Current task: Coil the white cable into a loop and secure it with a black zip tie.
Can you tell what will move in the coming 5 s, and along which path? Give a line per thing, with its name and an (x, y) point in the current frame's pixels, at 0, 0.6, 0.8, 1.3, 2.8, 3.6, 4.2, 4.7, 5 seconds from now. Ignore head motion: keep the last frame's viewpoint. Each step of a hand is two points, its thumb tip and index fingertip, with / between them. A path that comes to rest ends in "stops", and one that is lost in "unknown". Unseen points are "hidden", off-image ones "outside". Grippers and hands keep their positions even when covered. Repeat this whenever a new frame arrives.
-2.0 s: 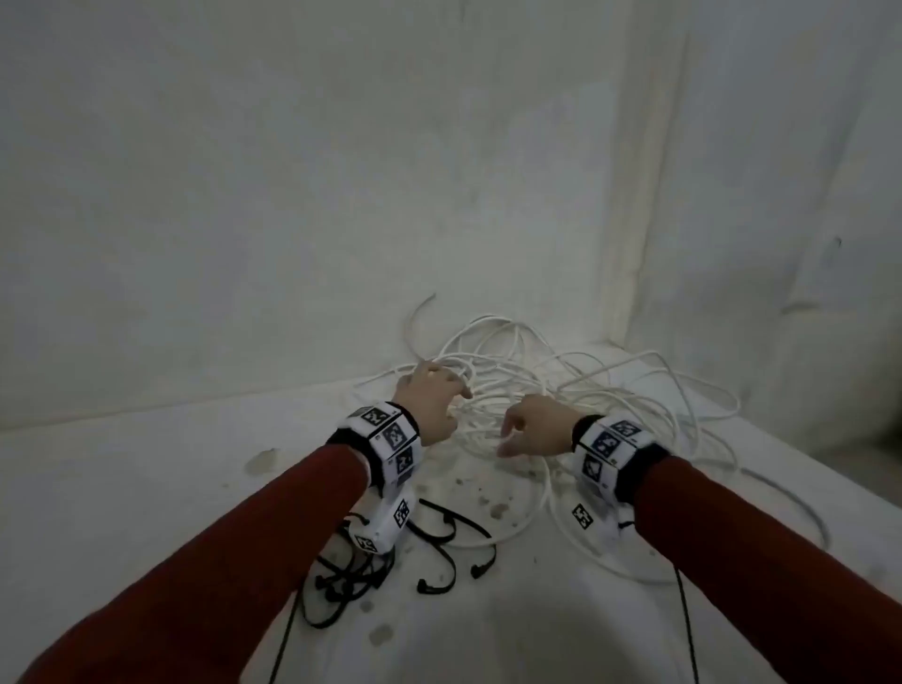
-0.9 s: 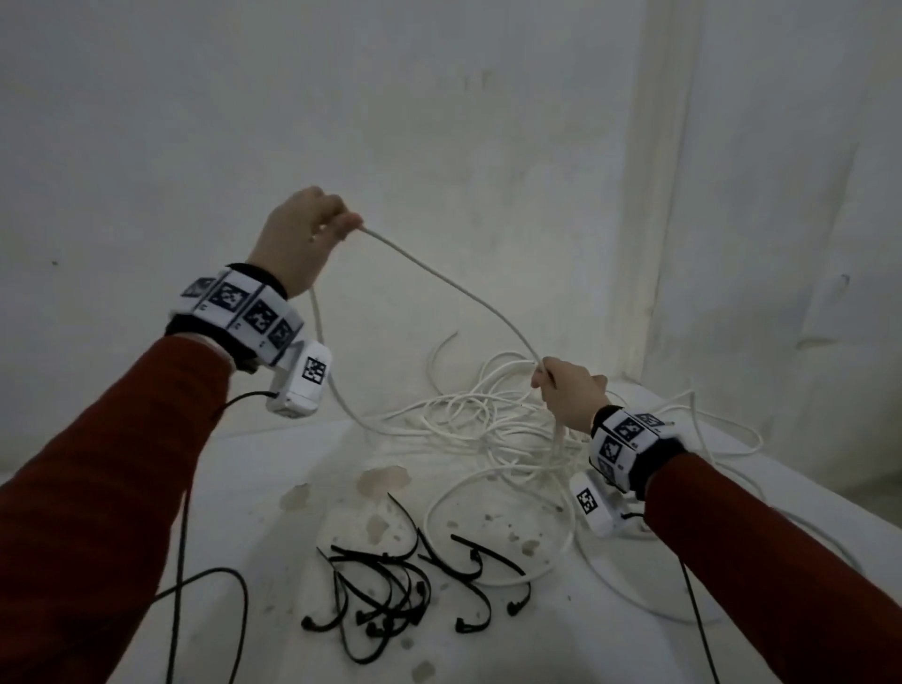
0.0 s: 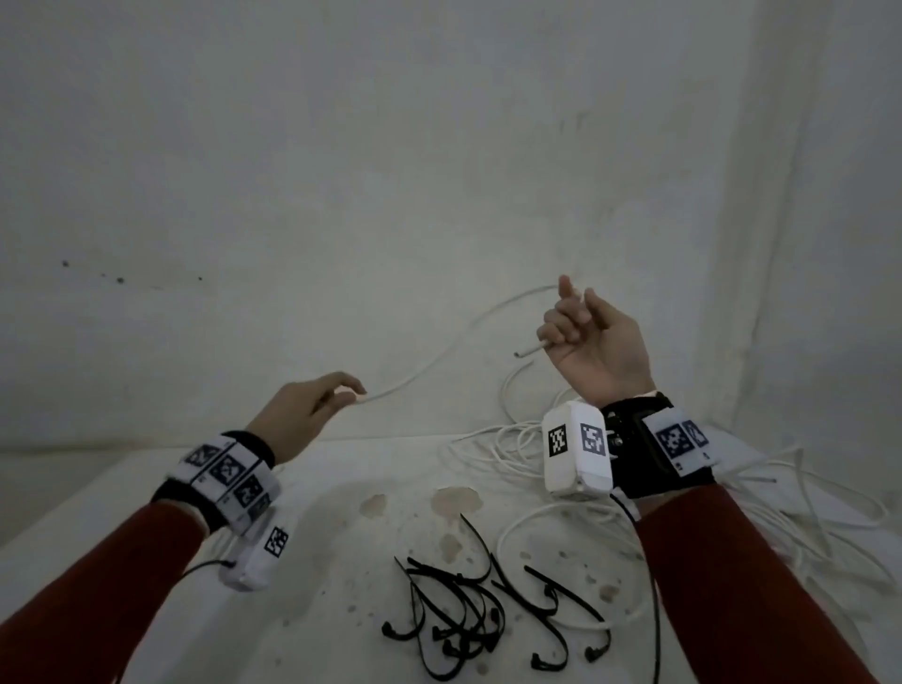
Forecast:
white cable: (409, 379) (422, 413) (435, 420) (442, 415) (442, 321) (464, 311) (462, 410) (427, 393) (420, 387)
left hand: (354, 391)/(360, 399) (364, 423)/(376, 426) (382, 421)/(389, 426) (401, 391)/(409, 396) (299, 309)/(304, 319) (322, 324)/(328, 330) (424, 409)/(417, 411) (416, 354)/(431, 376) (413, 330)/(409, 370)
right hand: (575, 290)/(560, 280) (576, 278)/(550, 283) (514, 295)/(496, 304) (456, 374)/(459, 387) (532, 326)/(510, 343) (556, 323)/(553, 336) (467, 325)/(467, 334) (466, 322)/(461, 393) (452, 327)/(457, 380)

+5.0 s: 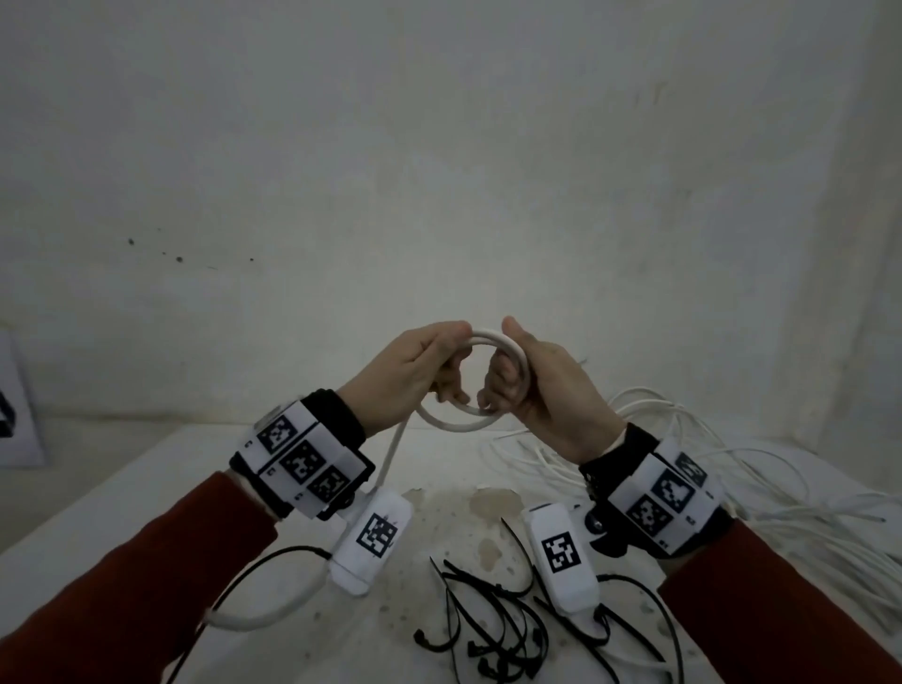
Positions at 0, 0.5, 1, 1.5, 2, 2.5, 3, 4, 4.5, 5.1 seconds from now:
white cable: (469, 382) (474, 381) (471, 395) (484, 392) (528, 348) (574, 389) (539, 391) (493, 417) (503, 439) (436, 508)
left hand: (465, 318)/(458, 363) (463, 295)/(456, 362) (426, 289)/(445, 377) (478, 327)/(454, 371) (488, 352)/(479, 377) (440, 431)/(438, 443) (435, 371)/(433, 383) (489, 356)/(483, 401) (482, 383)/(492, 425) (426, 451)/(424, 486)
right hand: (508, 316)/(511, 377) (516, 304)/(495, 357) (509, 344)/(500, 379) (517, 338)/(505, 376) (604, 294)/(595, 332) (675, 290)/(666, 288) (519, 383)/(522, 398) (529, 338)/(509, 403) (538, 384)/(529, 418) (523, 566)/(523, 567)

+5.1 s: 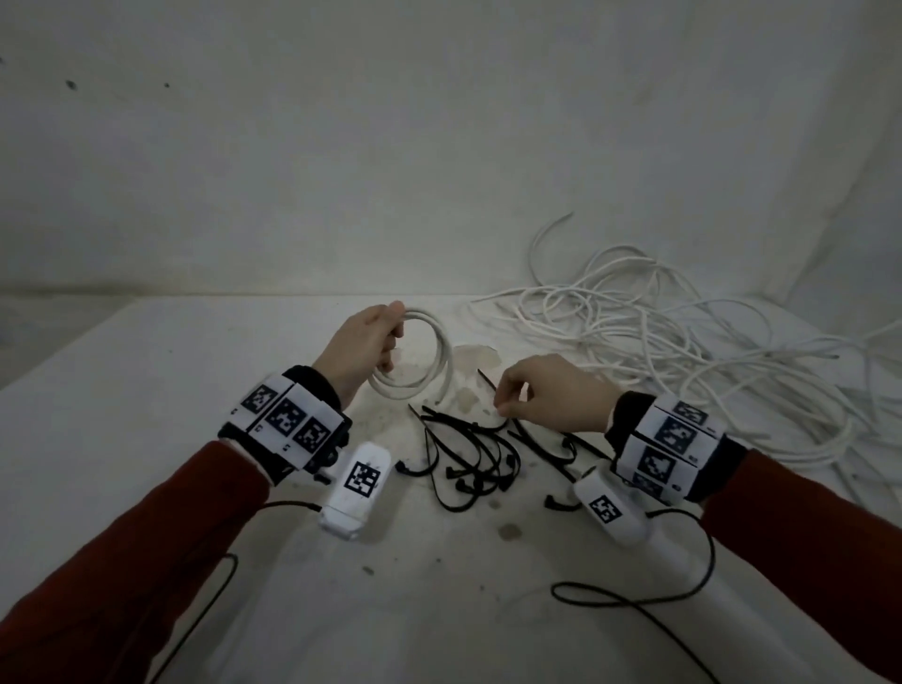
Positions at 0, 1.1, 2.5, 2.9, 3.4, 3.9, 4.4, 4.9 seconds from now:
white cable: (411, 355) (407, 335) (445, 307) (447, 291) (437, 290) (434, 287) stops
black zip tie: hidden (490, 431) (442, 250) (457, 232) (455, 231) (445, 229) (439, 232) (438, 227)
left hand: (398, 300)/(397, 335) (384, 280)/(390, 315) (462, 266)/(436, 300) (445, 228)/(458, 264) (439, 229)/(434, 264) (431, 222)/(431, 265) (425, 225)/(443, 260) (425, 223)/(438, 256)
right hand: (499, 405)/(499, 406) (494, 428)/(491, 422) (455, 255)/(452, 248) (480, 212)/(499, 204) (465, 227)/(471, 203) (461, 238)/(455, 224) (456, 234)/(446, 220) (464, 216)/(452, 211)

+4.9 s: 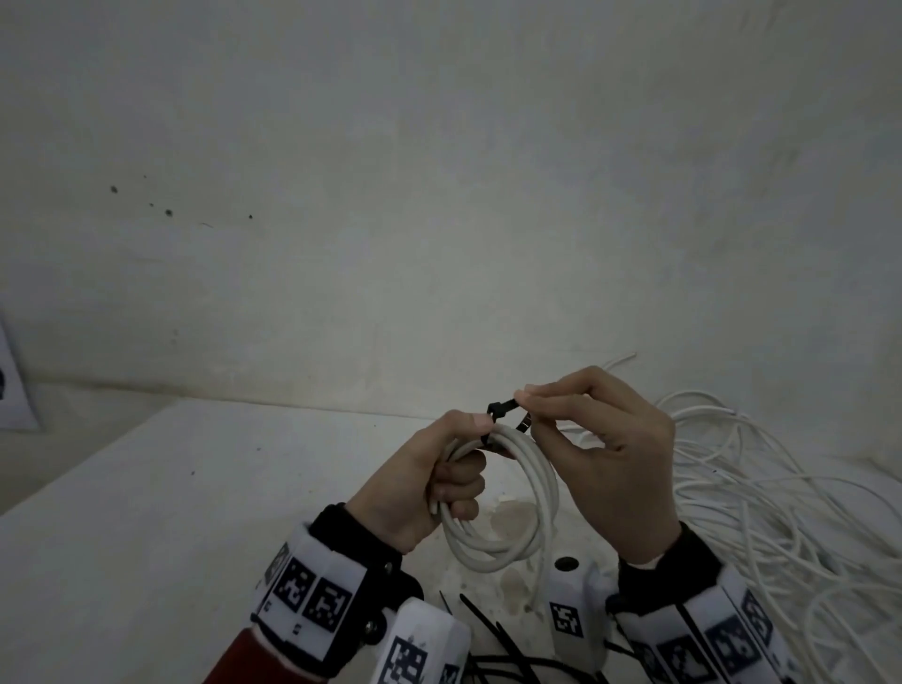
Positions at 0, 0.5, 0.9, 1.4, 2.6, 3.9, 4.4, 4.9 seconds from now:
white cable: (498, 498) (505, 503) (451, 433) (428, 429) (431, 438) (448, 440) (453, 419) (468, 416)
black zip tie: (506, 417) (501, 424) (486, 392) (458, 407) (420, 359) (436, 361) (456, 344) (463, 343)
left hand: (493, 420)/(506, 460) (499, 427)/(489, 462) (478, 404)/(470, 394) (444, 392)/(451, 389) (424, 366)/(429, 395) (407, 409)/(427, 411) (407, 400)/(422, 394) (420, 403)/(423, 405)
right hand: (537, 403)/(523, 395) (518, 414)/(555, 395) (524, 395)/(503, 448) (469, 442)/(462, 483) (465, 490)/(461, 438) (473, 454)/(472, 432) (479, 434)/(490, 418) (489, 429)/(505, 415)

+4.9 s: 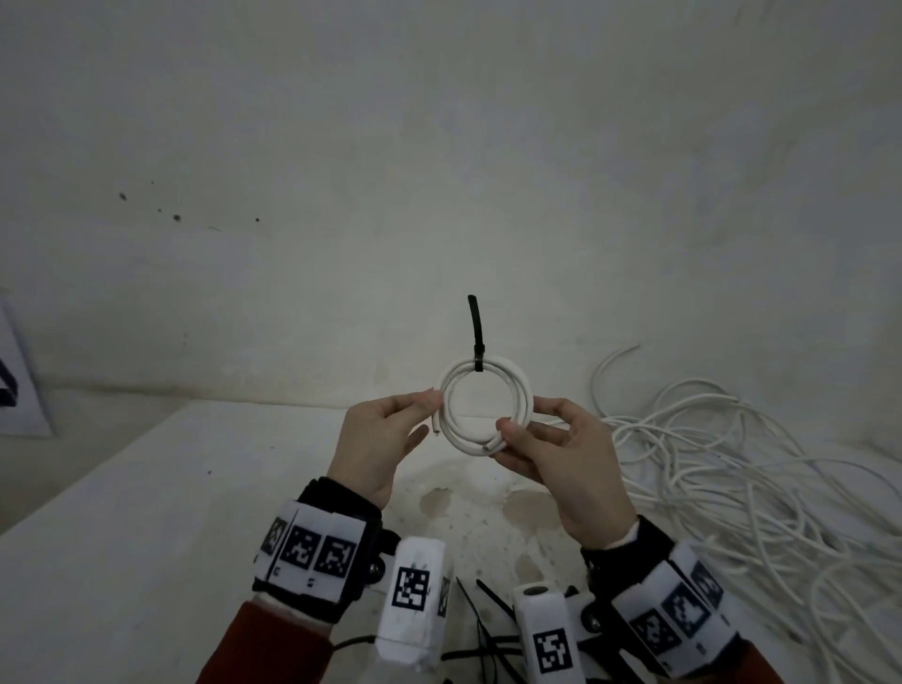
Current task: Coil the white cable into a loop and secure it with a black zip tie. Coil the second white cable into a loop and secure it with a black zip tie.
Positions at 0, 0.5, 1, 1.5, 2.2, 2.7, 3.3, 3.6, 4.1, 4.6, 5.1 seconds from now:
white cable: (483, 406) (483, 404) (473, 410) (461, 414) (265, 420) (241, 415) (248, 422) stops
black zip tie: (478, 336) (473, 330) (461, 343) (460, 346) (257, 378) (245, 378) (261, 391) stops
white cable: hidden hidden hidden hidden hidden hidden hidden hidden (617, 436) (650, 262) (586, 232)
left hand: (434, 397)/(437, 398) (453, 404)/(420, 403) (463, 419)/(458, 407) (435, 411)/(433, 394) (244, 434)/(238, 428) (223, 419)/(215, 419) (346, 409)/(350, 413) (488, 420)/(488, 426) (605, 454)/(608, 430) (613, 254)/(611, 261) (501, 219)/(505, 231)
right hand: (502, 419)/(516, 405) (499, 418)/(512, 399) (494, 427)/(505, 405) (475, 437)/(487, 404) (252, 432)/(290, 415) (257, 418)/(260, 417) (391, 409)/(390, 413) (576, 451)/(585, 446) (631, 452)/(628, 467) (734, 325)/(742, 362) (803, 379)/(829, 414)

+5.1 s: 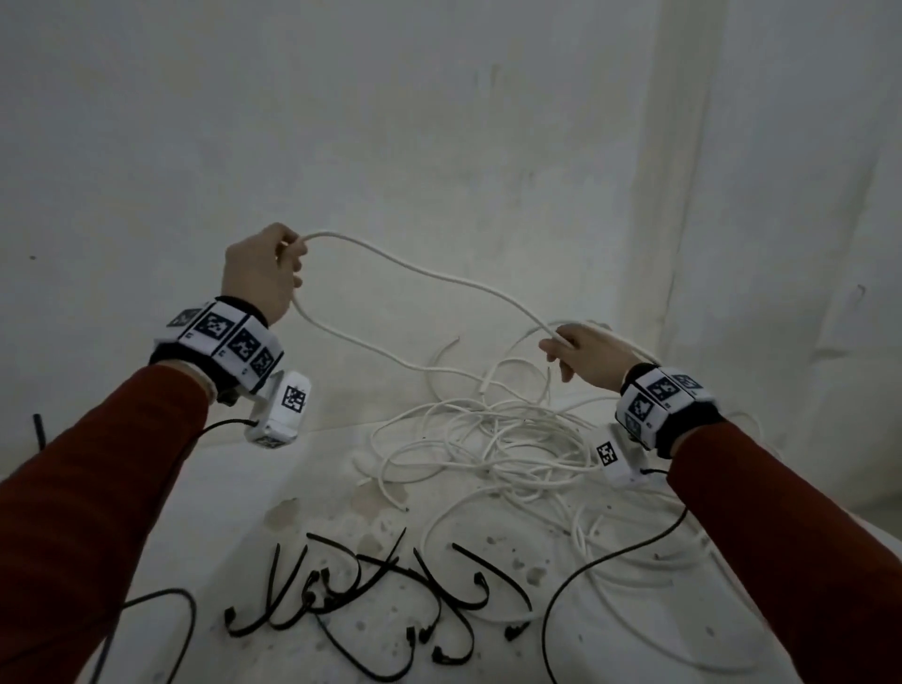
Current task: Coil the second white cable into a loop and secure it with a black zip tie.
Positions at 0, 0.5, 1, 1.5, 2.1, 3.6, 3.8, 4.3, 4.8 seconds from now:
white cable: (366, 247) (363, 309) (450, 327) (439, 256) (416, 249) (265, 393) (282, 435) (359, 378) (283, 365)
left hand: (292, 240)/(300, 251) (307, 314)/(310, 319) (444, 327)/(442, 343) (421, 235)/(409, 254) (390, 225)/(374, 248) (149, 305)/(127, 310) (208, 347)/(181, 354) (347, 341)/(344, 304) (249, 242)/(261, 254)
right hand: (540, 342)/(558, 364) (532, 315)/(551, 348) (481, 325)/(507, 363) (489, 346)/(497, 351) (515, 359)/(532, 364) (436, 393)/(418, 377) (427, 341)/(392, 318) (331, 268)/(306, 258) (412, 413)/(423, 393)

